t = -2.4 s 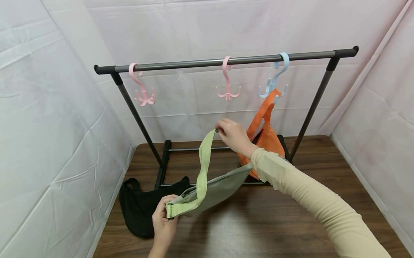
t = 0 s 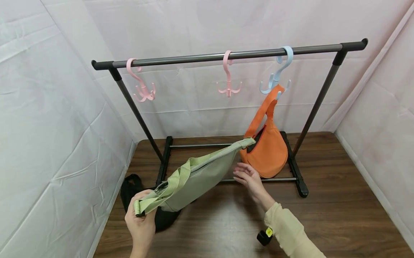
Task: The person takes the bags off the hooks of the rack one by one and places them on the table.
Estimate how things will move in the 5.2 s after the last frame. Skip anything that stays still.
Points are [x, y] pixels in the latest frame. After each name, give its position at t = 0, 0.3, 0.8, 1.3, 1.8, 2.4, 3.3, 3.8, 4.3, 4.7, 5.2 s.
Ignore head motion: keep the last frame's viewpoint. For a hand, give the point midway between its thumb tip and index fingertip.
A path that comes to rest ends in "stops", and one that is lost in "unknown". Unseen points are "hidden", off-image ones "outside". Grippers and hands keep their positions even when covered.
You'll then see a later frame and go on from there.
light green shoulder bag: [199, 179] [203, 181] [207, 190] [213, 198] [222, 214] [228, 214] [232, 207] stops
left hand: [154, 192] [157, 194] [158, 193] [166, 196] [175, 203] [185, 197] [190, 186] [191, 187] [190, 188] [190, 178] [216, 143]
right hand: [232, 166] [229, 164] [234, 173] [243, 184] [254, 203] [258, 206] [261, 199] [261, 199] [262, 199] [275, 189] [278, 180]

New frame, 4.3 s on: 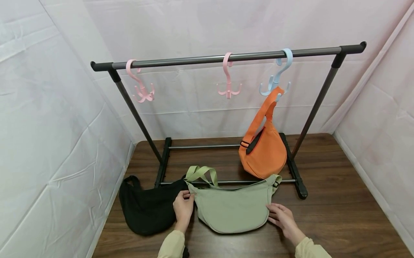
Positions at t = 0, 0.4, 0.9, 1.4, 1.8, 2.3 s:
left hand: [189, 189] [189, 179] [216, 144] [248, 110] [265, 91] [282, 72]
right hand: [261, 201] [274, 190] [277, 181] [274, 178] stops

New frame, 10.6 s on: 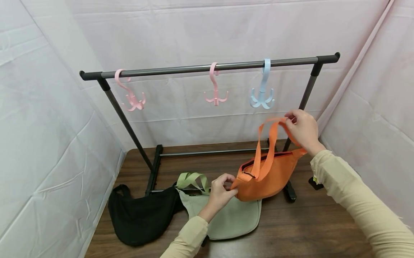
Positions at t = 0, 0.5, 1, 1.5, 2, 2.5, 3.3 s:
orange shoulder bag: [267, 177] [266, 177] [265, 177] [263, 177] [263, 179] [265, 186] [275, 198]
left hand: [232, 182] [231, 182] [230, 181] [229, 181] [227, 179] [224, 178] [231, 182]
right hand: [279, 118] [293, 138] [292, 157] [280, 161] [284, 165] [288, 166] [301, 173]

